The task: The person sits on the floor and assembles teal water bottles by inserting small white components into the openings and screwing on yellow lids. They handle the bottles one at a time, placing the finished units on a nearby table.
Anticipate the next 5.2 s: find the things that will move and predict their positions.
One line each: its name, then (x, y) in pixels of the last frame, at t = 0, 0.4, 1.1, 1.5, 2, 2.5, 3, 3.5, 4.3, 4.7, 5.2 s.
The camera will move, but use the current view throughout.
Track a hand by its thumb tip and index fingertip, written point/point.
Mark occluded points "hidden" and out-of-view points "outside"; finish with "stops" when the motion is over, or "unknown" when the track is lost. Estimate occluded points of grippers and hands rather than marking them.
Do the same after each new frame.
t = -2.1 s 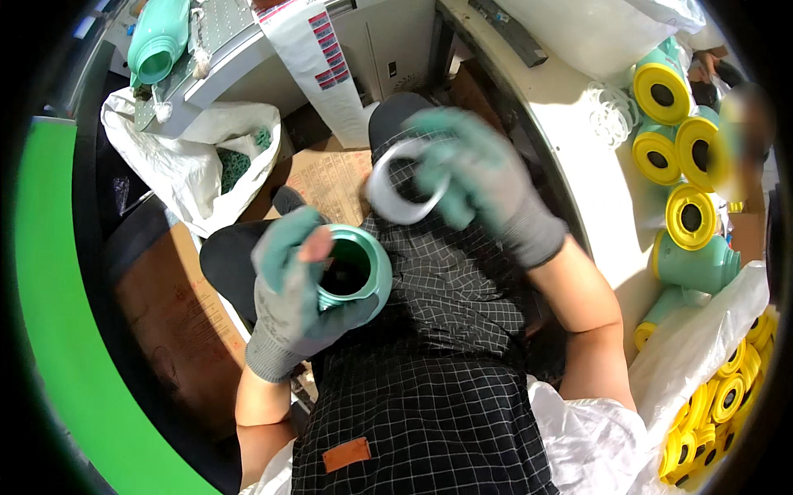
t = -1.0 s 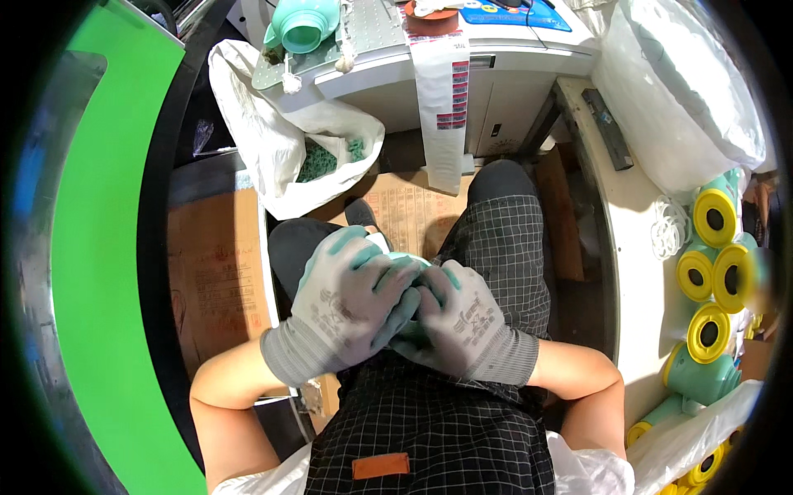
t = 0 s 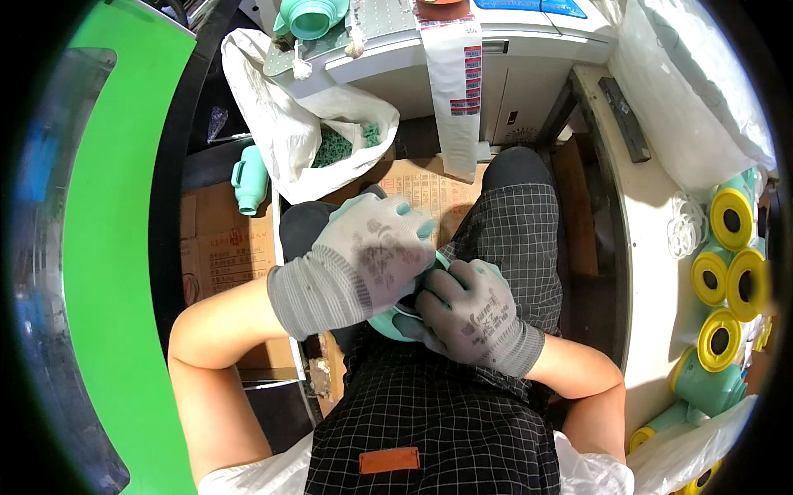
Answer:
teal bottle with handle: (406, 299) (435, 306) (582, 214) (579, 214) (570, 219) (562, 222) (569, 218) (559, 82) outside outside outside
teal bottle with handle: (312, 16) (312, 16) (312, 16) (312, 16) (312, 16) (312, 16) (312, 16) outside (350, 273) (383, 282) (431, 288)
red and white barcode sticker: hidden hidden hidden hidden (452, 135) (537, 178) (549, 177) (529, 30) hidden hidden hidden
white strip of barcode labels: (456, 93) (456, 93) (460, 75) (463, 76) (461, 88) stops
left hand: (397, 276)/(404, 261) (428, 277)/(433, 240) (473, 118)/(460, 107) (464, 107)/(438, 75) (456, 138)/(446, 129) (520, 178)/(525, 177) (430, 153)/(413, 140) (318, 49)/(328, 16) (382, 282)/(352, 220) (376, 289)/(351, 229) (404, 257)/(410, 184)
right hand: (409, 325)/(429, 309) (467, 342)/(501, 296) (592, 303)/(643, 279) (572, 303)/(628, 275) (548, 310)/(609, 282) (533, 309)/(603, 283) (548, 308)/(608, 277) (580, 182)/(640, 143) (327, 30)/(302, 7) (353, 109)/(343, 65) (727, 181)/(761, 165)

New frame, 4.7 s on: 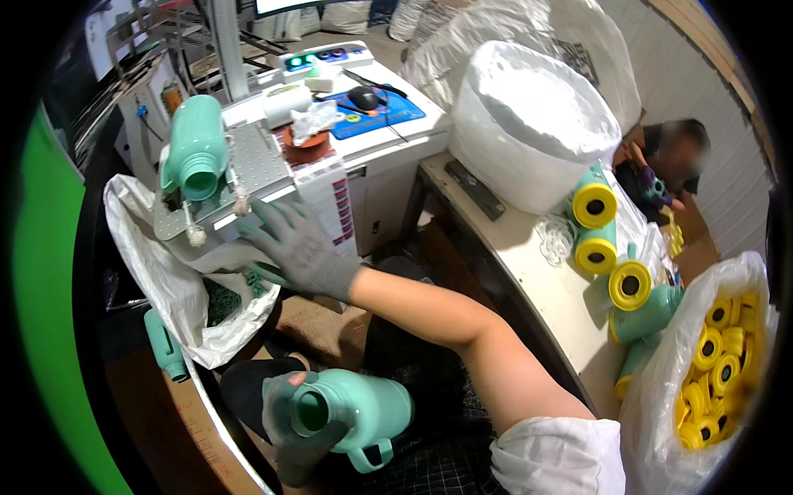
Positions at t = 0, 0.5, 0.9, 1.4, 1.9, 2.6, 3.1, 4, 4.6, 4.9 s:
teal bottle with handle: (354, 411) (393, 399) (402, 401) (388, 384) (375, 375) (370, 358) (389, 364) (408, 366) (403, 399) (410, 381)
yellow lid with black center: hidden hidden hidden hidden (602, 221) (473, 323) (460, 321) (489, 325) (507, 379) (500, 366)
left hand: (348, 420)/(302, 379) (360, 385)/(336, 325) (374, 379)/(352, 325) (365, 356)/(357, 319) (333, 356)/(324, 324) (268, 372)/(287, 366) (305, 381)/(323, 376) (268, 382)/(283, 370) (263, 385)/(279, 369) (282, 383)/(298, 361)
right hand: (259, 266)/(244, 224) (581, 198)/(607, 166) (695, 343)/(701, 345) (695, 323)/(704, 320) (617, 232)/(630, 197) (461, 342)/(480, 311) (470, 358)/(466, 307) (518, 346)/(482, 310) (602, 281)/(539, 237) (597, 302)/(541, 252)

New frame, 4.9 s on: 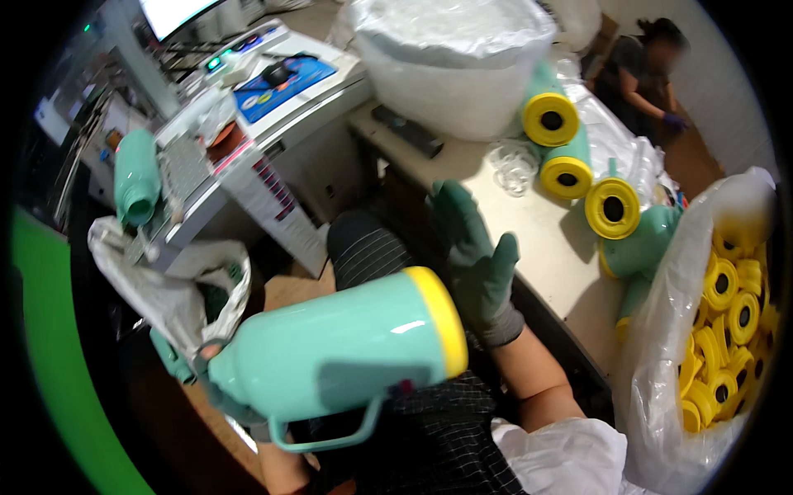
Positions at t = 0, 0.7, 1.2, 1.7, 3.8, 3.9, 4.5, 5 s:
teal bottle with handle: (332, 349) (391, 277) (630, 116) hidden hidden hidden hidden (591, 119)
teal bottle with handle: (171, 355) (171, 355) (171, 355) (171, 355) (317, 359) (317, 361) (311, 374) (327, 360)
yellow lid with black center: (439, 321) (492, 220) (609, 128) hidden hidden hidden hidden (585, 93)
left hand: (217, 366)/(228, 345) (276, 341)/(258, 309) (312, 338)/(306, 320) (200, 357)/(194, 359) (408, 345)/(392, 298) (406, 352)/(390, 305) (353, 385)/(304, 336) (328, 370)/(296, 317)
right hand: (522, 238)/(448, 184) (500, 238)/(490, 218) (629, 135)/(616, 120) (392, 241)/(403, 216) (418, 347)/(417, 335) (415, 343)/(410, 340) (220, 279)/(192, 243) (469, 229)/(471, 223)

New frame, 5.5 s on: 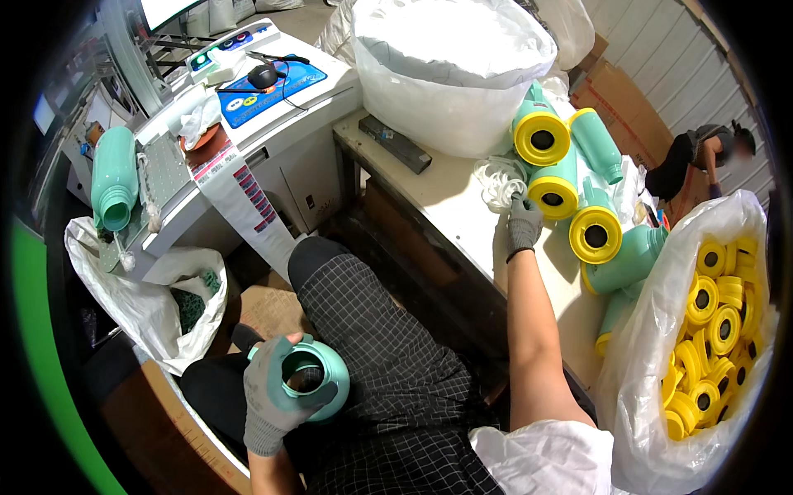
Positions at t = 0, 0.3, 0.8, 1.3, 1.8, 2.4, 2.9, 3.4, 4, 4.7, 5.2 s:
teal bottle with handle: (310, 377) (312, 376) (311, 377) (290, 375) (303, 385) (298, 392) (311, 389) (350, 324) (360, 256) (364, 267) (362, 270)
white plastic ring: hidden (526, 196) (336, 236) (285, 362) hidden hidden hidden hidden hidden hidden hidden
red and white barcode sticker: hidden hidden hidden hidden hidden hidden hidden hidden hidden (313, 259) (329, 258)
left hand: (330, 382)/(298, 339) (326, 381)/(300, 337) (339, 385)/(264, 332) (316, 392)/(286, 374) (303, 381)/(286, 372) (288, 376)/(282, 363) (303, 352)/(297, 323) (257, 251)/(240, 236) (208, 178)/(199, 174) (301, 261)/(306, 257) (295, 281)/(282, 292)
right hand: (513, 194)/(517, 203) (526, 200)/(530, 210) (320, 277)/(340, 267) (313, 410)/(289, 368) (315, 405)/(315, 376) (318, 404)/(312, 384) (359, 399)/(359, 363) (449, 311)/(431, 291) (422, 322)/(452, 264) (414, 339)/(449, 275) (414, 337)/(445, 277)

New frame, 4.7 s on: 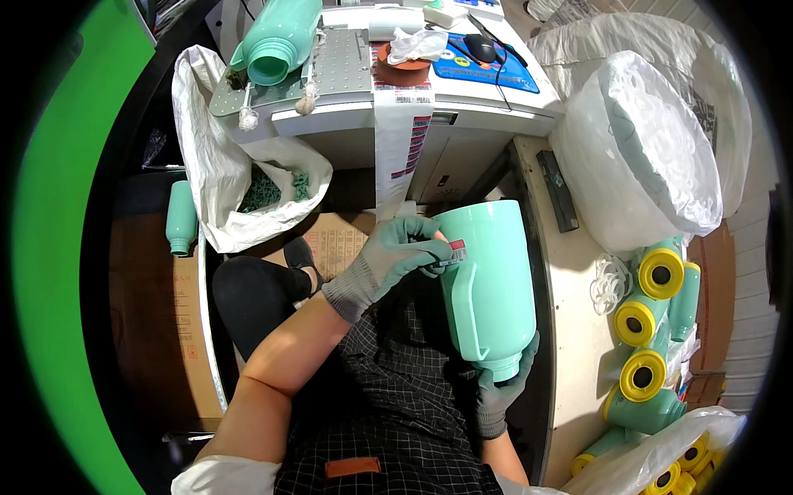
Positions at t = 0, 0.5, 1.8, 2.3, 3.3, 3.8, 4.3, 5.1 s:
teal bottle with handle: (280, 40) (280, 40) (298, 345) (323, 352) (369, 348) (365, 351) (354, 310) (381, 341)
teal bottle with handle: (488, 287) (481, 286) (276, 30) stops
yellow lid with black center: hidden hidden hidden hidden (661, 445) (735, 366) (452, 279) (485, 334)
red and white barcode sticker: hidden hidden hidden hidden hidden hidden (375, 285) (422, 317)
left hand: (445, 247)/(448, 245) (413, 252)/(390, 252) (339, 359)/(304, 293) (353, 363)/(325, 301) (353, 313)/(351, 268) (317, 321)/(295, 267) (289, 307)/(292, 288) (273, 308)/(287, 296)
right hand: (481, 371)/(534, 334) (475, 366)/(531, 334) (263, 83)/(276, 34) (289, 105)/(323, 37) (660, 444)/(655, 463) unknown

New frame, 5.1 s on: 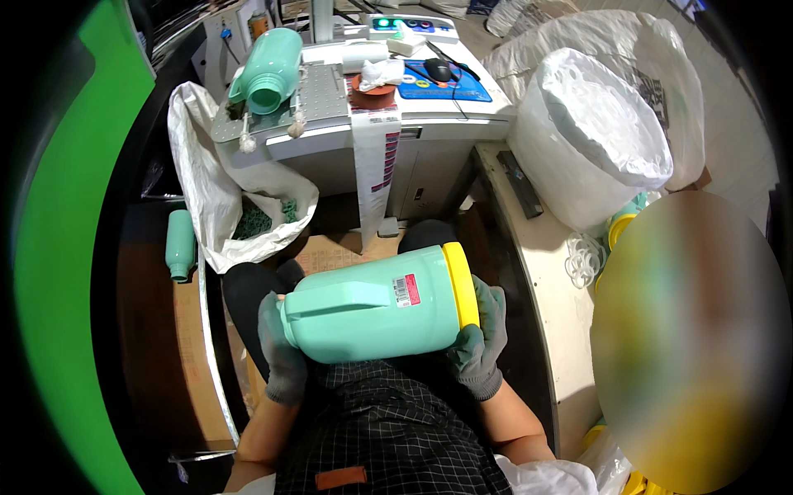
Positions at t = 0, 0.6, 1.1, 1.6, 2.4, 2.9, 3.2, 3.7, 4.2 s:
teal bottle with handle: (372, 307) (385, 340) (448, 323) (678, 284) hidden hidden hidden hidden hidden
teal bottle with handle: (180, 244) (180, 244) (180, 244) (180, 244) (180, 244) (179, 246) (183, 244) (215, 266) (400, 335)
yellow lid with black center: (461, 292) (490, 355) (525, 284) (646, 290) hidden hidden hidden hidden hidden
red and white barcode sticker: (406, 291) (430, 384) (513, 344) hidden hidden hidden hidden hidden hidden
left hand: (275, 305)/(287, 295) (267, 293)/(281, 288) (328, 337)/(318, 298) (339, 321)/(342, 287) (210, 273)/(202, 275) (184, 255)/(190, 259) (172, 268)/(176, 272) (197, 322)/(175, 313) (422, 363)/(423, 282)
right hand: (458, 327)/(469, 278) (593, 301)/(534, 212) (542, 310)/(525, 288) (663, 309)/(656, 288) (459, 273)/(469, 262) (469, 277)/(480, 266) (455, 276)/(468, 266) (354, 285)/(360, 246) (445, 335)/(437, 316)

